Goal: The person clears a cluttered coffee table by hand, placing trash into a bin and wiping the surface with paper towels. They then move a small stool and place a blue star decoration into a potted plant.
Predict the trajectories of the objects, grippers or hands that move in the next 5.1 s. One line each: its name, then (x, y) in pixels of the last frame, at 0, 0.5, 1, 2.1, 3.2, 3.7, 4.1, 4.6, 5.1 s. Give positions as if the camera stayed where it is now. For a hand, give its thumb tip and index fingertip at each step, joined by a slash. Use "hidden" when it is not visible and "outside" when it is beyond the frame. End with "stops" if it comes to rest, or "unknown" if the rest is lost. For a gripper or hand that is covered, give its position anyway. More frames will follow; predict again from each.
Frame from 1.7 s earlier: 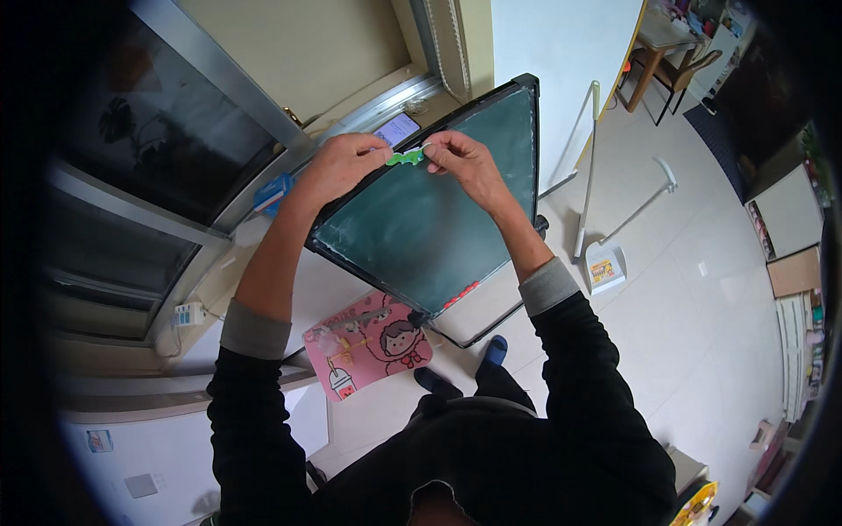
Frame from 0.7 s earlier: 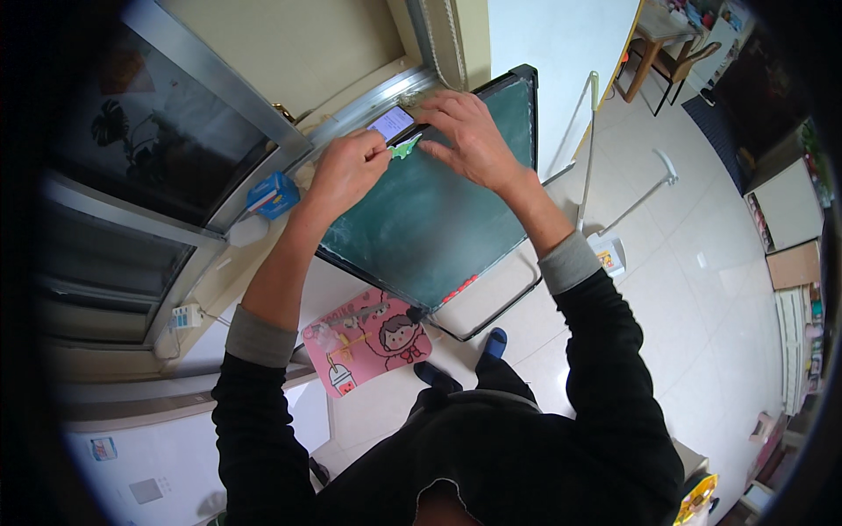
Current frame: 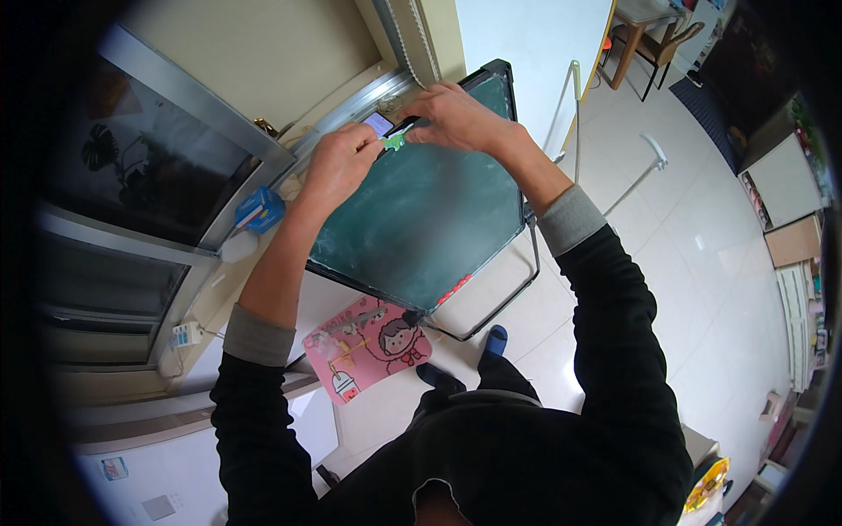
left hand: (378, 145)/(369, 146) (378, 144)/(368, 145) (375, 141)/(366, 141) (387, 146)/(376, 140) (390, 142)/(378, 140) (385, 153)/(370, 142) (388, 151)/(372, 141) (382, 153)/(366, 139) (412, 371)/(414, 374)
right hand: (413, 140)/(403, 116) (409, 137)/(403, 118) (407, 138)/(403, 117) (405, 142)/(402, 120) (410, 133)/(404, 119) (422, 131)/(407, 108) (403, 141)/(396, 120) (434, 123)/(427, 90) (552, 460)/(549, 464)

